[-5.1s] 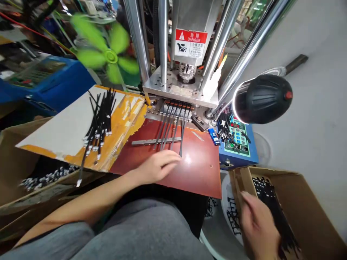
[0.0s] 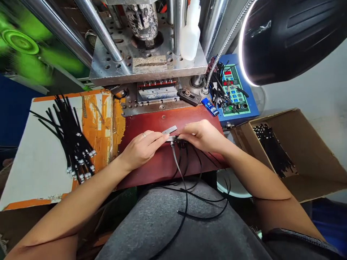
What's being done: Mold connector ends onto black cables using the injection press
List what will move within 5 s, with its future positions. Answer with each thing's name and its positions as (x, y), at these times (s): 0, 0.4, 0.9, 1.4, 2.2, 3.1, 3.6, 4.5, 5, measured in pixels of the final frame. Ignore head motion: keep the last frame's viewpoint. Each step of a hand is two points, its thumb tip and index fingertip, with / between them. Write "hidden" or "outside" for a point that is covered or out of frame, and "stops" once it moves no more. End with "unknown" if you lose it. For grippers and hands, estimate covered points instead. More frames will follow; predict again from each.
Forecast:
slotted metal fixture bar: (169, 131) (169, 131) (169, 131) (169, 131) (169, 131) (169, 131) (154, 138) (163, 151) (163, 151)
slotted metal fixture bar: (175, 139) (185, 141) (179, 142) (178, 142) (175, 144) (183, 148) stops
bunch of black cables with molded ends: (187, 173) (188, 169) (185, 172) (191, 164) (185, 170) hidden hidden hidden hidden
left hand: (160, 143)/(170, 137) (156, 145)/(166, 141) (159, 146)/(167, 137) (167, 146)/(172, 139) (168, 139)/(182, 159) (177, 178)/(185, 168) (145, 154)/(146, 146) (89, 208)/(81, 203) unknown
right hand: (180, 136)/(179, 140) (273, 130)/(271, 131) (194, 155)/(185, 152) (233, 142)/(227, 137) (205, 141)/(193, 137) unknown

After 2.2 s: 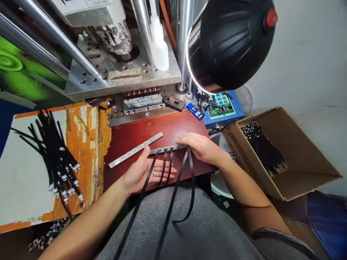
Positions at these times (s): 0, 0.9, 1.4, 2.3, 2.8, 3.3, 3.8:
slotted metal fixture bar: (136, 150) (136, 150) (142, 146) (150, 158) stops
slotted metal fixture bar: (167, 149) (175, 153) stops
left hand: (151, 147)/(168, 165) (157, 188)/(168, 176) (129, 164)/(131, 156) (73, 226)/(65, 221) unknown

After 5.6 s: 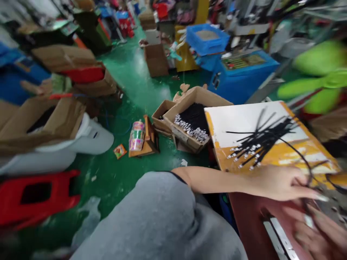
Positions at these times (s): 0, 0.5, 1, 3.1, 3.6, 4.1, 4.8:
slotted metal fixture bar: (284, 237) (284, 237) (284, 237) (284, 237) (284, 237) (284, 237) outside
left hand: (322, 199)/(298, 193) (271, 205)/(264, 206) (323, 249)/outside (246, 139)/(250, 134) unknown

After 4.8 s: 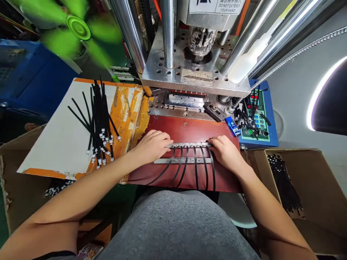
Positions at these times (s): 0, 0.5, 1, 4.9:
set of black cables with connectors: (189, 168) (185, 148) (182, 132) (184, 130)

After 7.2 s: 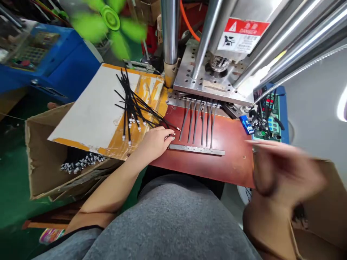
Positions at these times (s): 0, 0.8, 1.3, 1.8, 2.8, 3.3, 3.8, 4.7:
black cable with connector: (260, 155) (216, 173) (206, 167) stops
black cable with connector: hidden hidden (174, 127) (239, 175) (219, 172) (210, 170) stops
black cable with connector: hidden hidden hidden hidden (165, 127) (193, 149) (221, 171) (219, 165)
black cable with connector: hidden hidden hidden (146, 138) (158, 122) hidden hidden (193, 164)
left hand: (170, 138)/(173, 135) (161, 154)/(152, 148) (163, 143)/(153, 128) (151, 154)/(151, 145) (179, 140)/(179, 134) unknown
right hand: (239, 153)/(231, 146) (204, 149)/(199, 153) (191, 133)/(187, 130) (229, 155)/(222, 156) (188, 143)/(184, 141) unknown

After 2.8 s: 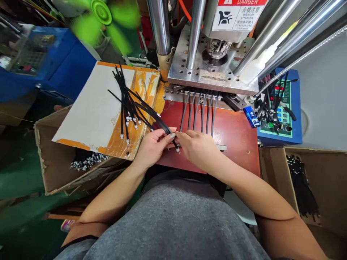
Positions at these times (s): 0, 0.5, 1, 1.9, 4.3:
slotted metal fixture bar: (220, 148) (220, 148) (220, 148) (203, 145) (197, 143)
black cable with connector: (221, 167) (212, 166) stops
black cable with connector: (160, 124) (191, 146) (221, 167) (218, 162) (215, 160)
black cable with connector: (152, 119) hidden hidden (192, 161) (191, 159)

